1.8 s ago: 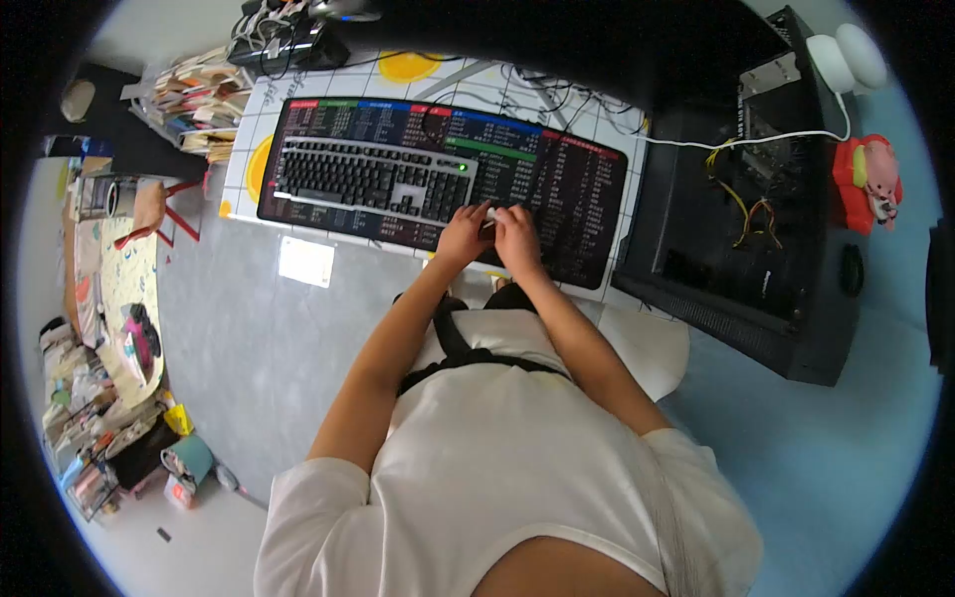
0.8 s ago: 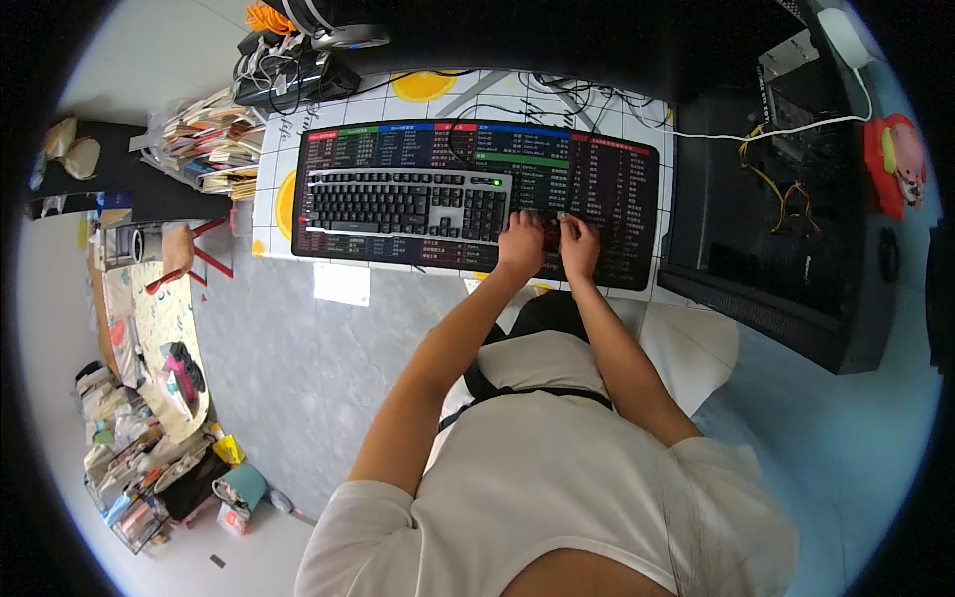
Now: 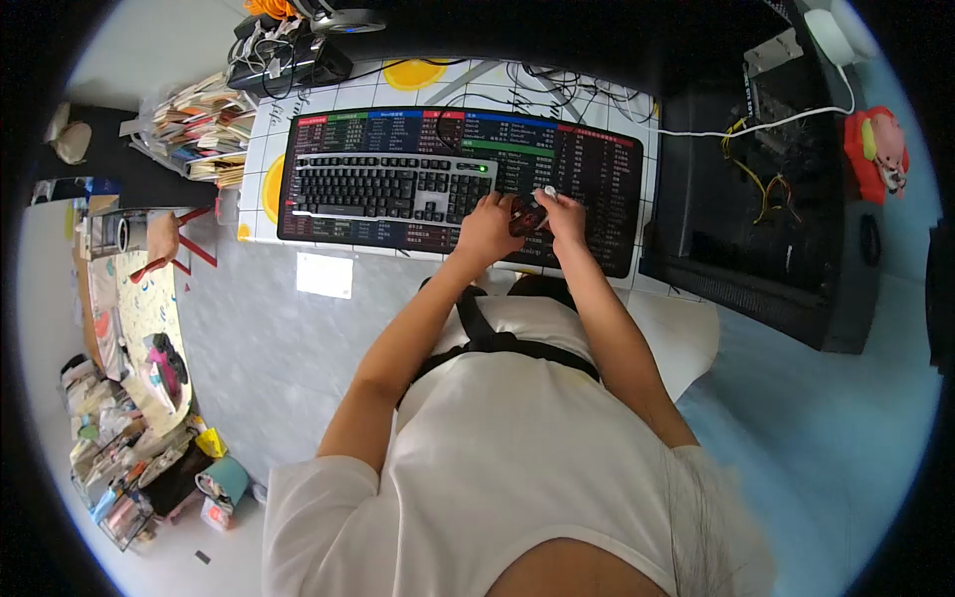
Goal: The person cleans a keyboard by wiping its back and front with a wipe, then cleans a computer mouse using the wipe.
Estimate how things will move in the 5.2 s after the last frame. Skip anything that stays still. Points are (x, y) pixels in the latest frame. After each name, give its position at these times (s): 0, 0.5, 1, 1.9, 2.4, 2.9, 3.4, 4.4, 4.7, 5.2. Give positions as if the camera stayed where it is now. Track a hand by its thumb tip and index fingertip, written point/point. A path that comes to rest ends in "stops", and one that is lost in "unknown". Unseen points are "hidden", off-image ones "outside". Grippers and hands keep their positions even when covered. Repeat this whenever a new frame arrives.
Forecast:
black wired mouse with red lights: (525, 216) (519, 208) (515, 214) (495, 218) (497, 222) (489, 214) (475, 213) (505, 196) (509, 203) (524, 212)
white wipe: (548, 193) (544, 183) (543, 169) (498, 160) (525, 170) (511, 165) (493, 170) (528, 156) (514, 160) (532, 181)
left hand: (524, 244)/(516, 197) (515, 236)/(509, 190) (525, 226)/(517, 205) (492, 178)/(506, 195) (505, 196)/(513, 206) (480, 184)/(497, 189) (469, 188)/(485, 196) (521, 221)/(500, 174) (525, 224)/(502, 179) (532, 229)/(517, 194)
right hand: (541, 194)/(542, 200) (533, 177)/(531, 186) (548, 152)/(539, 153) (518, 153)/(492, 149) (531, 151)/(518, 152) (518, 154)/(502, 153) (501, 166)/(479, 168) (532, 149)/(516, 157) (518, 153)/(502, 159) (535, 167)/(520, 172)

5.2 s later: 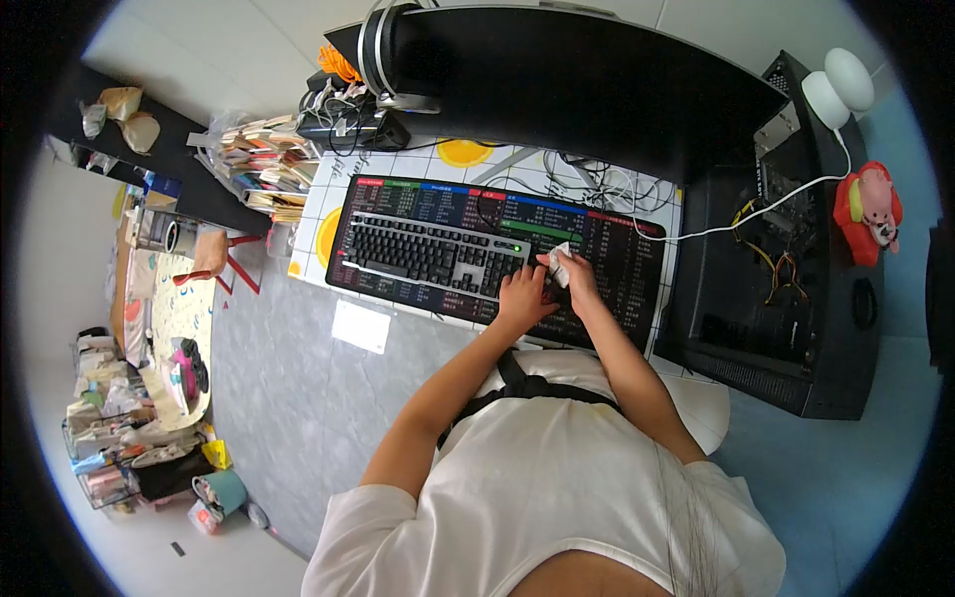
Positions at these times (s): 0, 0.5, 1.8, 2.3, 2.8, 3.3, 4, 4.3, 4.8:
white wipe: (558, 263) (582, 238) (612, 226) (611, 226) (645, 194) (611, 229) (605, 220) (614, 201) (580, 260)
left hand: (555, 307)/(544, 274) (564, 280)/(559, 277) (590, 272)/(585, 278) (583, 246)/(584, 251) (563, 261)/(562, 225) (553, 280)/(547, 239) (557, 296)/(553, 257) (552, 295)/(547, 258) (559, 309)/(548, 260)
right hand: (562, 250)/(548, 254) (587, 222)/(577, 228) (625, 203)/(614, 204) (624, 207)/(611, 209) (635, 190)/(639, 201) (611, 225)/(612, 235) (608, 221)/(614, 215) (613, 202)/(619, 193) (582, 265)/(586, 254)

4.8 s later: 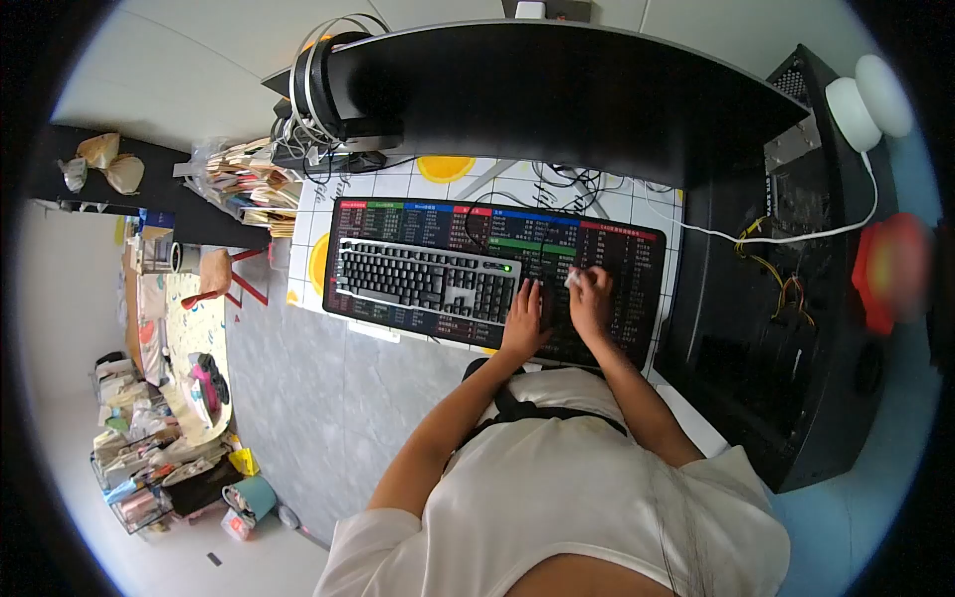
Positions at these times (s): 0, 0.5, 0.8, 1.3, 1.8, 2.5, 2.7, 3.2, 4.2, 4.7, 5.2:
black wired mouse with red lights: (543, 306) (541, 288) (546, 290) (546, 287) (543, 296) (552, 278) (555, 282) (560, 294) (557, 290) (552, 292) (559, 288)
left hand: (554, 329)/(539, 281) (556, 315)/(529, 268) (544, 302)/(554, 283) (557, 298)/(551, 256) (533, 297)/(545, 282) (554, 317)/(542, 253) (553, 322)/(548, 254) (539, 309)/(544, 256) (543, 324)/(547, 271) stops
right hand: (576, 283)/(580, 271) (565, 282)/(566, 279) (587, 276)/(582, 270) (571, 274)/(566, 262) (565, 294)/(565, 278) (573, 278)/(557, 271) (582, 276)/(563, 265) (586, 276)/(565, 265) (558, 294)/(560, 278) (558, 294)/(563, 277) (583, 288)/(570, 271)

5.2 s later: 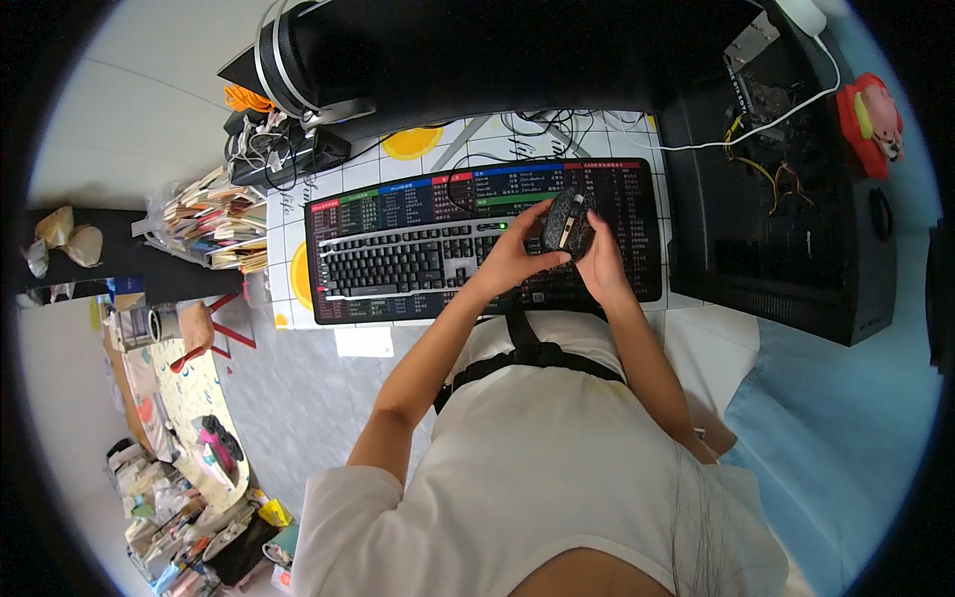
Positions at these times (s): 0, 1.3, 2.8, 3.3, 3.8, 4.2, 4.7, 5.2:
black wired mouse with red lights: (567, 225) (556, 224) (542, 232) (546, 240) (544, 234) (548, 247) stops
white wipe: hidden (574, 206) (572, 219) (574, 236) (571, 215) (577, 233) (570, 243) (571, 249)
left hand: (570, 261)/(557, 200) (576, 255)/(545, 209) (555, 258)/(543, 206) (550, 272)/(544, 220) (554, 262)/(540, 211) (550, 274)/(543, 225) (556, 284)/(544, 228) (539, 277)/(547, 226)
right hand: (595, 214)/(575, 204) (578, 219)/(577, 199) (578, 211)/(579, 196) (577, 221)/(576, 213) (572, 225)/(578, 208) (576, 228)/(577, 226) (565, 232)/(574, 230) (564, 241)/(568, 242)

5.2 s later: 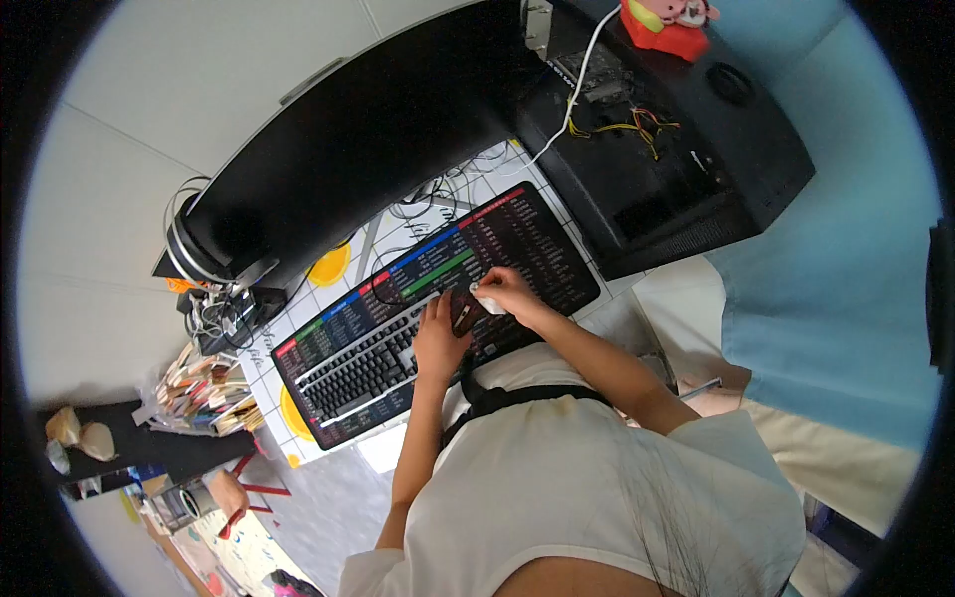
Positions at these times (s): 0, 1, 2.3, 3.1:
white wipe: (486, 298) (487, 308) (476, 282) (483, 289)
right hand: (476, 295)/(482, 293) (479, 292)/(482, 294) (475, 287)/(476, 284) (482, 275)/(484, 271)

